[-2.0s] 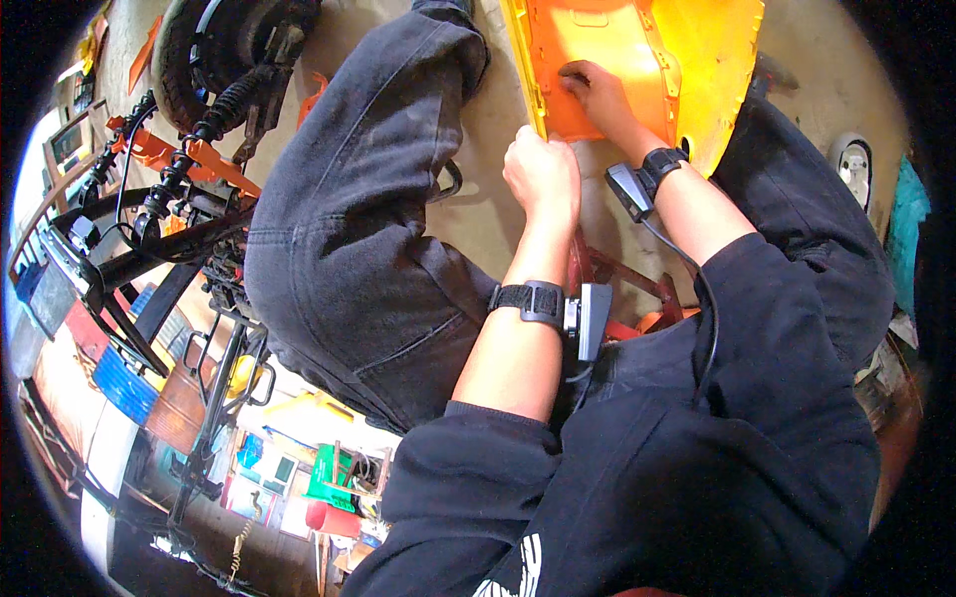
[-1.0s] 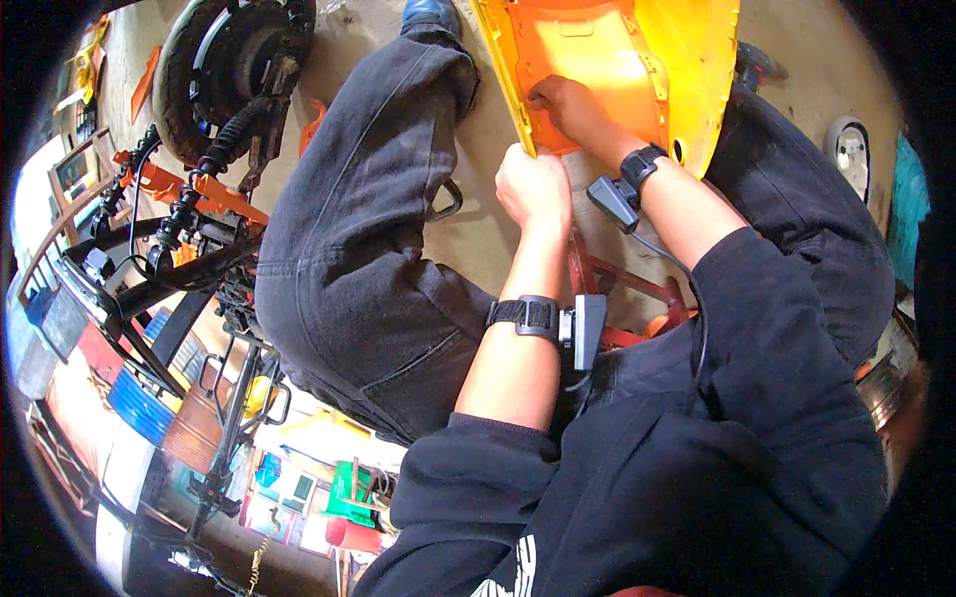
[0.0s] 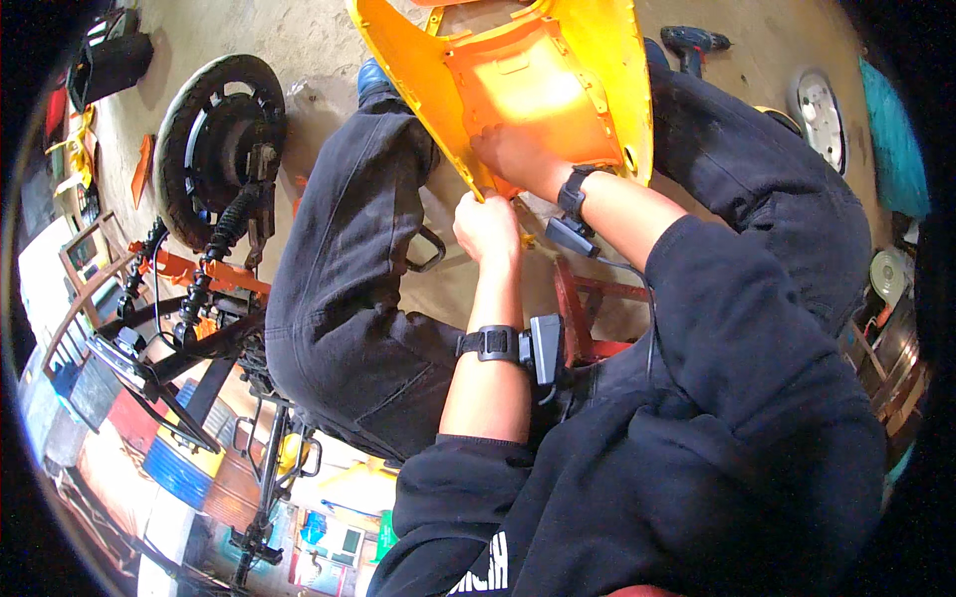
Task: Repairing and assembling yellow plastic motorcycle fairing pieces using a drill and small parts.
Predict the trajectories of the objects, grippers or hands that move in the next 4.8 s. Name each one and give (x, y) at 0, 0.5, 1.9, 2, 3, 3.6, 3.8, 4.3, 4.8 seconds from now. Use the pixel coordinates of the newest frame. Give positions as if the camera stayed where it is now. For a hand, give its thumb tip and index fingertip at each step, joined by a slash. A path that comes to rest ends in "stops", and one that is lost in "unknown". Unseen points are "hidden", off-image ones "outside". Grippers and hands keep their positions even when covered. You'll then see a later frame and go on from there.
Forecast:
yellow plastic fairing with orange centre panel: (530, 97) (532, 93) (517, 112) (519, 110) (519, 97) (515, 114) (549, 109) (532, 96) (530, 96)
left hand: (485, 189)/(486, 197) (484, 188)/(485, 198) (461, 178)/(450, 190) (453, 175)/(444, 181) (581, 130)/(588, 132) (615, 202)/(603, 204) (599, 187)/(588, 180) (572, 149)/(583, 141) (589, 155)/(593, 149)
right hand: (485, 153)/(483, 147) (485, 154)/(486, 153) (519, 120)/(518, 113) (518, 108)/(517, 100) (611, 44)/(611, 43) (590, 5)/outside (663, 51)/(664, 66) (643, 162)/(653, 166) (645, 166)/(651, 166)

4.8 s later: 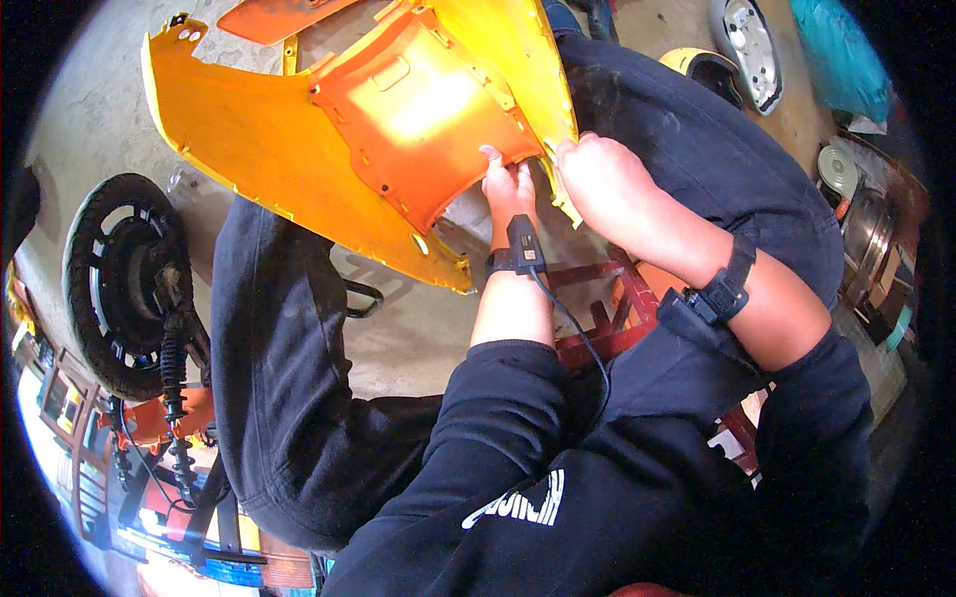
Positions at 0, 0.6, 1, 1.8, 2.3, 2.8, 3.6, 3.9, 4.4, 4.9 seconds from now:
yellow plastic fairing with orange centre panel: (418, 107) (418, 107) (415, 107) (424, 109) (432, 105) (435, 104) (399, 130) (451, 107) (505, 85) (531, 83)
left hand: (501, 147)/(503, 136) (506, 145)/(509, 131) (477, 144)/(502, 143) (530, 138)/(547, 151) (525, 139)/(552, 160) (523, 139)/(553, 165) (524, 148)/(546, 163) (550, 145)/(524, 154) (555, 141)/(531, 147) (562, 136)/(544, 150)
right hand: (571, 166)/(577, 162) (563, 167)/(563, 166) (574, 170)/(579, 166) (588, 169)/(595, 164) (587, 169)/(592, 166) (589, 175)/(592, 172) (471, 105)/(475, 101) (519, 70)/(530, 69) (521, 74)/(517, 71) (548, 71)/(548, 68)

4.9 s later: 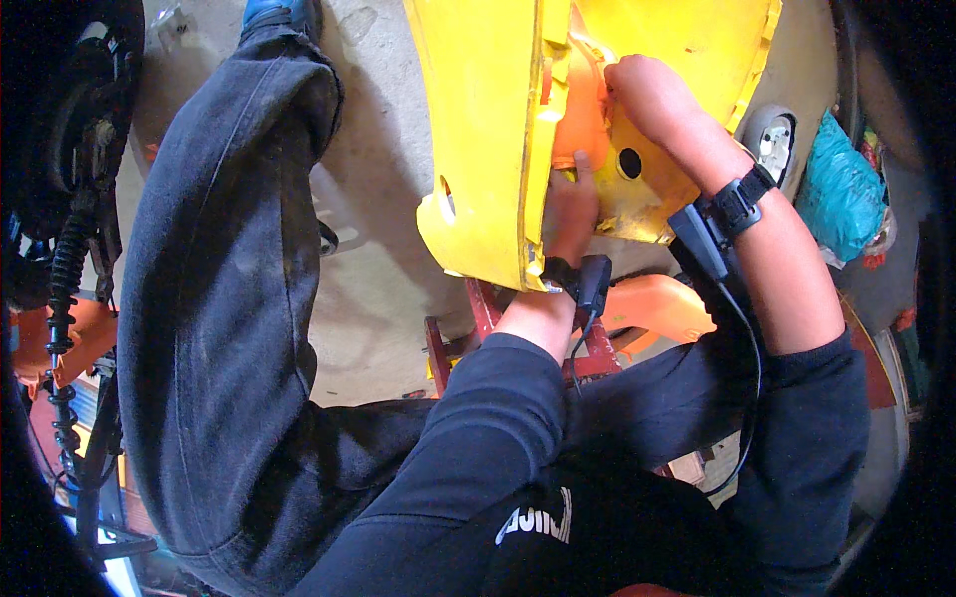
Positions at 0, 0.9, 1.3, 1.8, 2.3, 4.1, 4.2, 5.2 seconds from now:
yellow plastic fairing with orange centre panel: (571, 90) (527, 86) (510, 76) (501, 64) (494, 70) (460, 55) (454, 56) (417, 64)
left hand: (577, 154)/(544, 157) (573, 171)/(546, 161) (577, 162)/(549, 161) (536, 167)/(508, 149) (557, 149)/(533, 149) unknown
right hand: (610, 89)/(608, 86) (594, 100)/(599, 101) (598, 96)/(604, 97) (547, 75)/(557, 85) (581, 81)/(582, 75) (549, 89)/(547, 85) (518, 74)/(498, 72) (685, 46)/(702, 56)

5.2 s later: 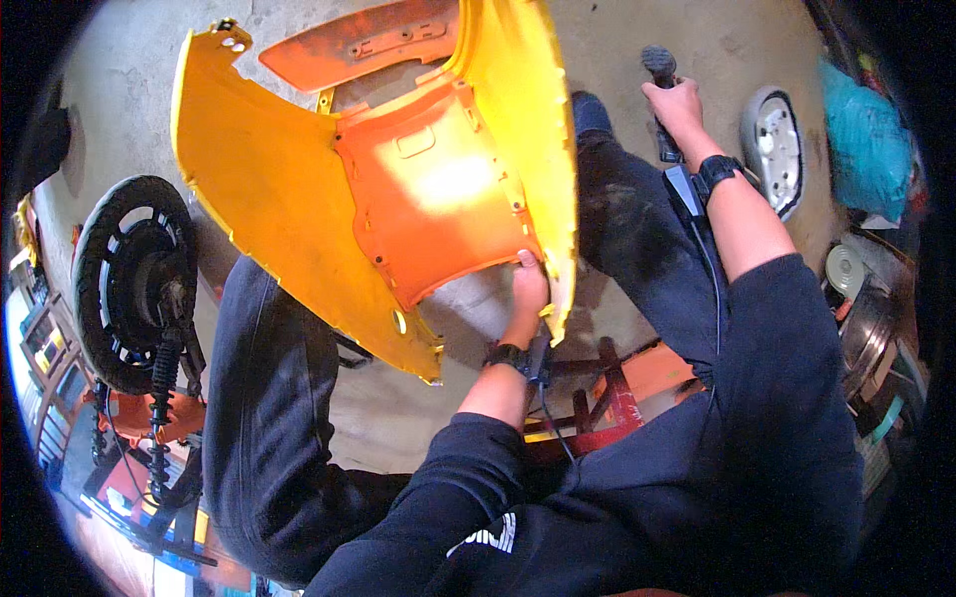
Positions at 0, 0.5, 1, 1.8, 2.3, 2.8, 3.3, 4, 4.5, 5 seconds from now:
yellow plastic fairing with orange centre panel: (436, 187) (457, 172) (483, 226) (417, 338) (419, 340) (423, 343) (426, 332) stops
blue cordless drill: (663, 84) (805, 243) (691, 272) (402, 253) (404, 253) (402, 252) (381, 270) (384, 249) (376, 254) (375, 253)
left hand: (530, 247)/(544, 271) (525, 244)/(519, 239) (450, 246)/(430, 240) (224, 258)/(214, 231) (229, 253)/(217, 230) (231, 254)/(216, 244) (245, 236)/(223, 237) (243, 234)/(217, 241) (240, 233)/(215, 241) (248, 227)/(222, 232)
right hand: (653, 92)/(676, 93) (806, 281)/(786, 225) (633, 330)/(612, 279) (386, 267)/(413, 266) (389, 256)/(411, 262) (382, 264)/(406, 266) (370, 280)/(387, 280) (388, 271)/(402, 267) stops

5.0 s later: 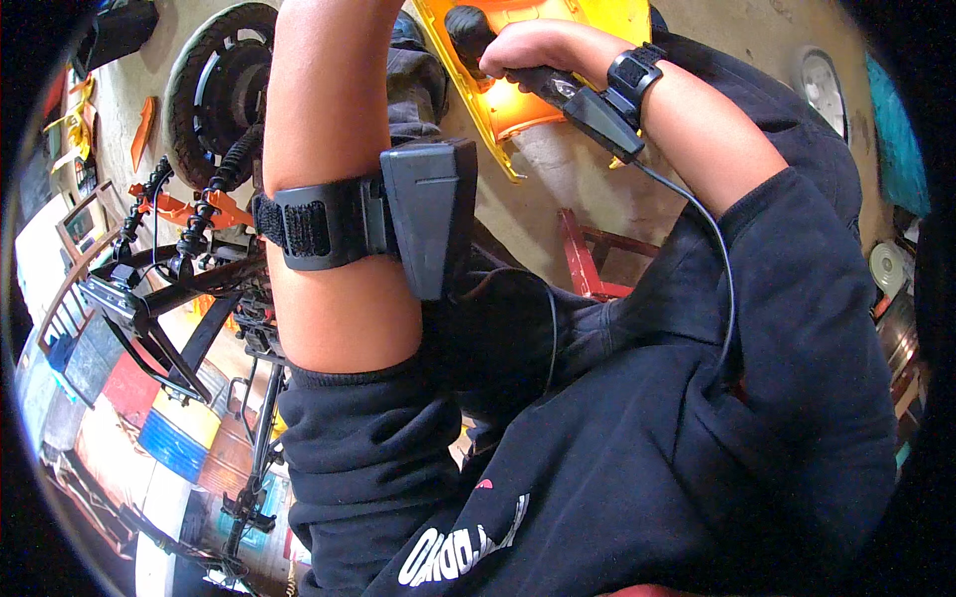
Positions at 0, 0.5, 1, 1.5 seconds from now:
blue cordless drill: (487, 49) (489, 53) (485, 60) (507, 69)
right hand: (497, 73)/(505, 76) (499, 79)/(509, 82) (500, 83)/(509, 86) (522, 96)/(537, 91)

